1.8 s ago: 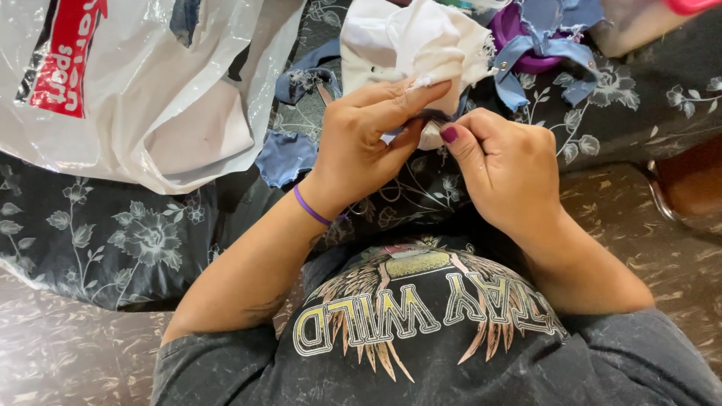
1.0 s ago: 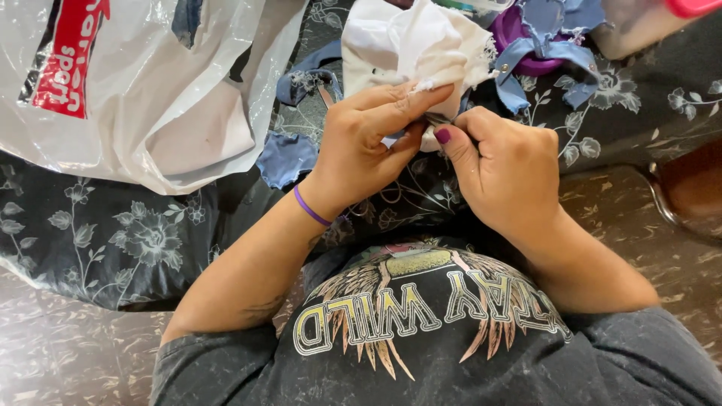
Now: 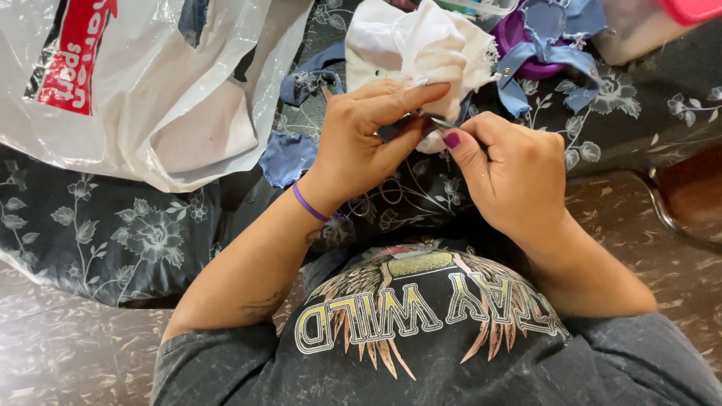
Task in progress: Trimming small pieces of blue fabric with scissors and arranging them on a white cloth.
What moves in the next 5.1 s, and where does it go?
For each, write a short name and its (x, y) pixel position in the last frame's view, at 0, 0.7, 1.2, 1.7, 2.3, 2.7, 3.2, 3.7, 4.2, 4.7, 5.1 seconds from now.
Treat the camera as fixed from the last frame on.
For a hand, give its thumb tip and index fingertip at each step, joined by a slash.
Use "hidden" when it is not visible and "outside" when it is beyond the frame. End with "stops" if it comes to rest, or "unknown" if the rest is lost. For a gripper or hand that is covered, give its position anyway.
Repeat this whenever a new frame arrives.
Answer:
small blue fabric piece: (406, 124) (431, 124) (431, 122) (431, 122) (462, 109) (455, 116) (464, 109) stops
left hand: (420, 117)/(442, 87) (422, 118)/(454, 96) (423, 119)/(454, 93) (424, 121)/(452, 88) (423, 116)/(458, 102) (423, 115)/(459, 93) (423, 116)/(459, 100) stops
right hand: (455, 132)/(462, 149) (452, 127)/(457, 147) (447, 121)/(476, 158) (455, 128)/(465, 159) (451, 121)/(473, 156) (458, 124)/(474, 158) (452, 120)/(474, 155) (457, 125)/(466, 149) (459, 128)/(467, 152) (457, 126)/(478, 161) (453, 124)/(474, 159)

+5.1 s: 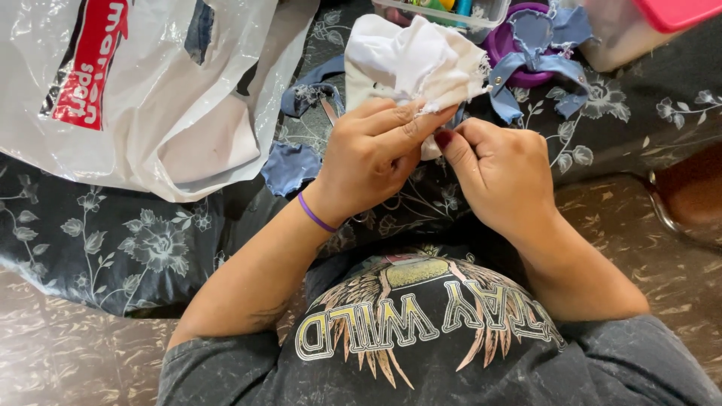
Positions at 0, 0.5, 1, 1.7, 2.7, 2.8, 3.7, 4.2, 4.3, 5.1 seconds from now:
small blue fabric piece: (452, 121) (445, 125) (448, 120) (449, 121) (412, 143) (416, 148) (411, 140) stops
small yellow-handled thread snips: (443, 132) (444, 132) (443, 131) (441, 130) (483, 132) (483, 123) (459, 144) (448, 144) stops
left hand: (412, 124)/(449, 110) (416, 124)/(447, 100) (413, 127)/(451, 108) (412, 126)/(449, 109) (416, 144)/(447, 100) (421, 146)/(449, 104) (423, 136)/(441, 95) (416, 140)/(443, 100) (421, 140)/(442, 101) (415, 145)/(447, 104)
right hand: (444, 132)/(466, 165) (451, 135)/(466, 165) (442, 129)/(462, 160) (448, 130)/(472, 164) (437, 142)/(451, 119) (439, 125)/(447, 121) (478, 136)/(453, 152) (457, 135)/(447, 171) stops

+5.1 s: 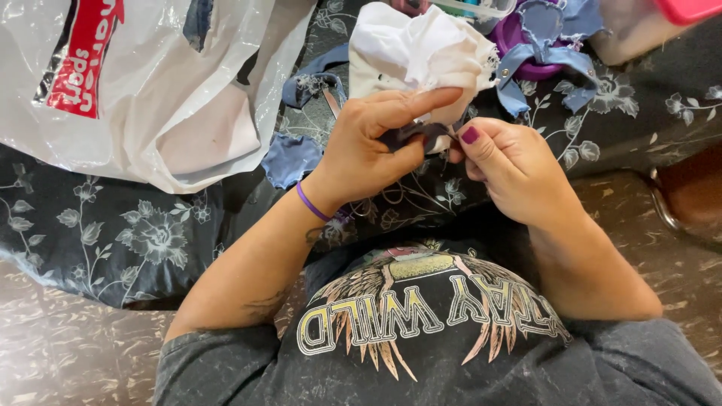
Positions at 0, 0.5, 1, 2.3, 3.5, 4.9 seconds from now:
white frayed cloth: (421, 55) (421, 53) (421, 53) (437, 56) (426, 56) (418, 62)
small blue fabric piece: (415, 135) (417, 135) (418, 135) (413, 133) (430, 134) (414, 145)
small yellow-handled thread snips: (455, 135) (452, 133) (452, 134) (488, 109) (505, 88) (459, 141)
left hand: (421, 136)/(456, 94) (422, 137)/(457, 96) (415, 136)/(451, 89) (443, 129)/(419, 108) (444, 125)/(441, 111) (445, 147)/(442, 136)
right hand: (464, 128)/(457, 166) (461, 127)/(455, 161) (463, 130)/(457, 164) (447, 110)/(454, 113) (482, 78)/(476, 94) (461, 143)/(473, 145)

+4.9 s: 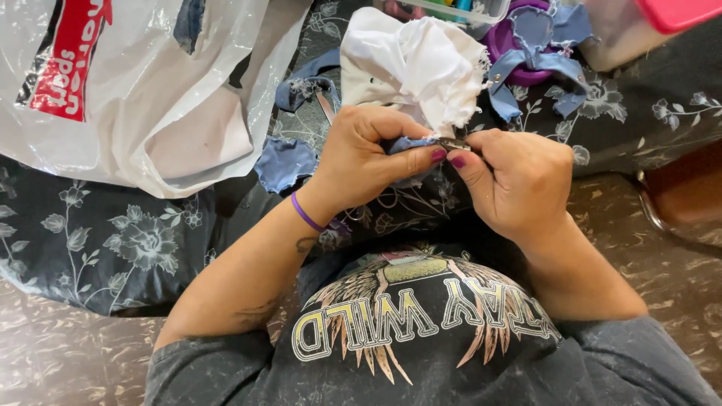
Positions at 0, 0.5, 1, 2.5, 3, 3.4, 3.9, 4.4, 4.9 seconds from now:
small blue fabric piece: (411, 149) (410, 147) (409, 150) (423, 147) (434, 136) (432, 126) (426, 126) (425, 143) (427, 133)
small yellow-handled thread snips: (455, 144) (455, 145) (451, 145) (495, 114) (494, 94) (502, 80) (498, 86) (488, 102) (493, 97)
left hand: (441, 150)/(438, 139) (438, 148)/(436, 138) (440, 152)/(437, 142) (441, 144)/(436, 135) (435, 133)/(429, 126) (431, 122)/(427, 107) (376, 70)/(392, 81) (425, 134)/(425, 133) (407, 97)/(407, 98)
right hand: (457, 147)/(468, 148) (461, 151)/(469, 153) (451, 149)/(464, 149) (463, 109)/(464, 121) (461, 94)/(468, 114) (475, 84)/(479, 105) (474, 98)/(480, 110) (458, 111)/(468, 112) (467, 104)/(470, 107)

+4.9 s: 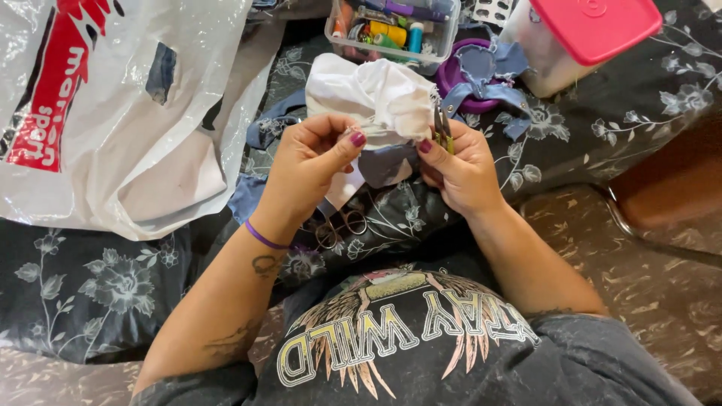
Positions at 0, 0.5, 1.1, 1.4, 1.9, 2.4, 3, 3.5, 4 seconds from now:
white frayed cloth: (375, 99) (373, 100) (368, 96) (367, 99) (357, 95) stops
small blue fabric piece: (387, 164) (397, 171) (377, 159) (370, 160) (359, 162) (356, 164) (357, 176) stops
small yellow-handled thread snips: (442, 129) (440, 136) (416, 130) (418, 123) (409, 148) (391, 161) stops
left hand: (362, 135)/(363, 134) (382, 160)/(389, 140) (381, 168)/(361, 170) (383, 168)/(397, 156) (370, 149)/(373, 129) (373, 156)/(380, 134) (377, 164)/(386, 142) (379, 161)/(384, 133) (378, 161)/(386, 132)
right hand: (420, 136)/(424, 138) (417, 147)/(423, 152) (384, 142)/(399, 146) (396, 133)/(402, 135) (418, 143)/(408, 147) (397, 161)/(406, 163) (392, 161)/(408, 166) (398, 162)/(408, 169) (399, 159)/(410, 167)

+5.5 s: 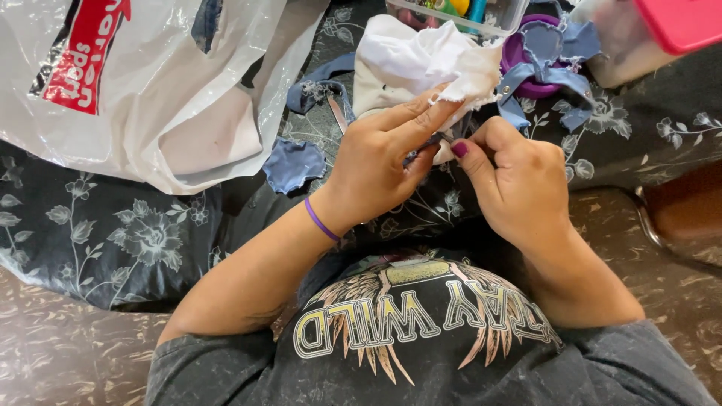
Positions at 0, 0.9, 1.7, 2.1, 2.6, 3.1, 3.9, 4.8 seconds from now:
white frayed cloth: (426, 68) (427, 65) (420, 72) (402, 78) (397, 94) stops
small blue fabric piece: (422, 148) (423, 151) (435, 141) (488, 91) (421, 69) (395, 47) (403, 76) (416, 26)
small yellow-handled thread snips: (451, 140) (452, 141) (482, 141) (561, 68) (453, 3) (430, 33) (447, 35) (442, 62)
left hand: (426, 142)/(455, 100) (433, 149)/(454, 86) (395, 91)/(379, 33) (368, 72)/(360, 23) (377, 56)/(362, 40) (404, 80)/(401, 65) (362, 52)/(356, 62) (400, 69)/(390, 78)
right hand: (461, 141)/(475, 158) (462, 139)/(473, 158) (445, 148)/(455, 149) (521, 76)/(526, 86) (411, 10)/(424, 36) (405, 36)/(409, 57) (408, 53)/(415, 40) (405, 78)/(399, 79)

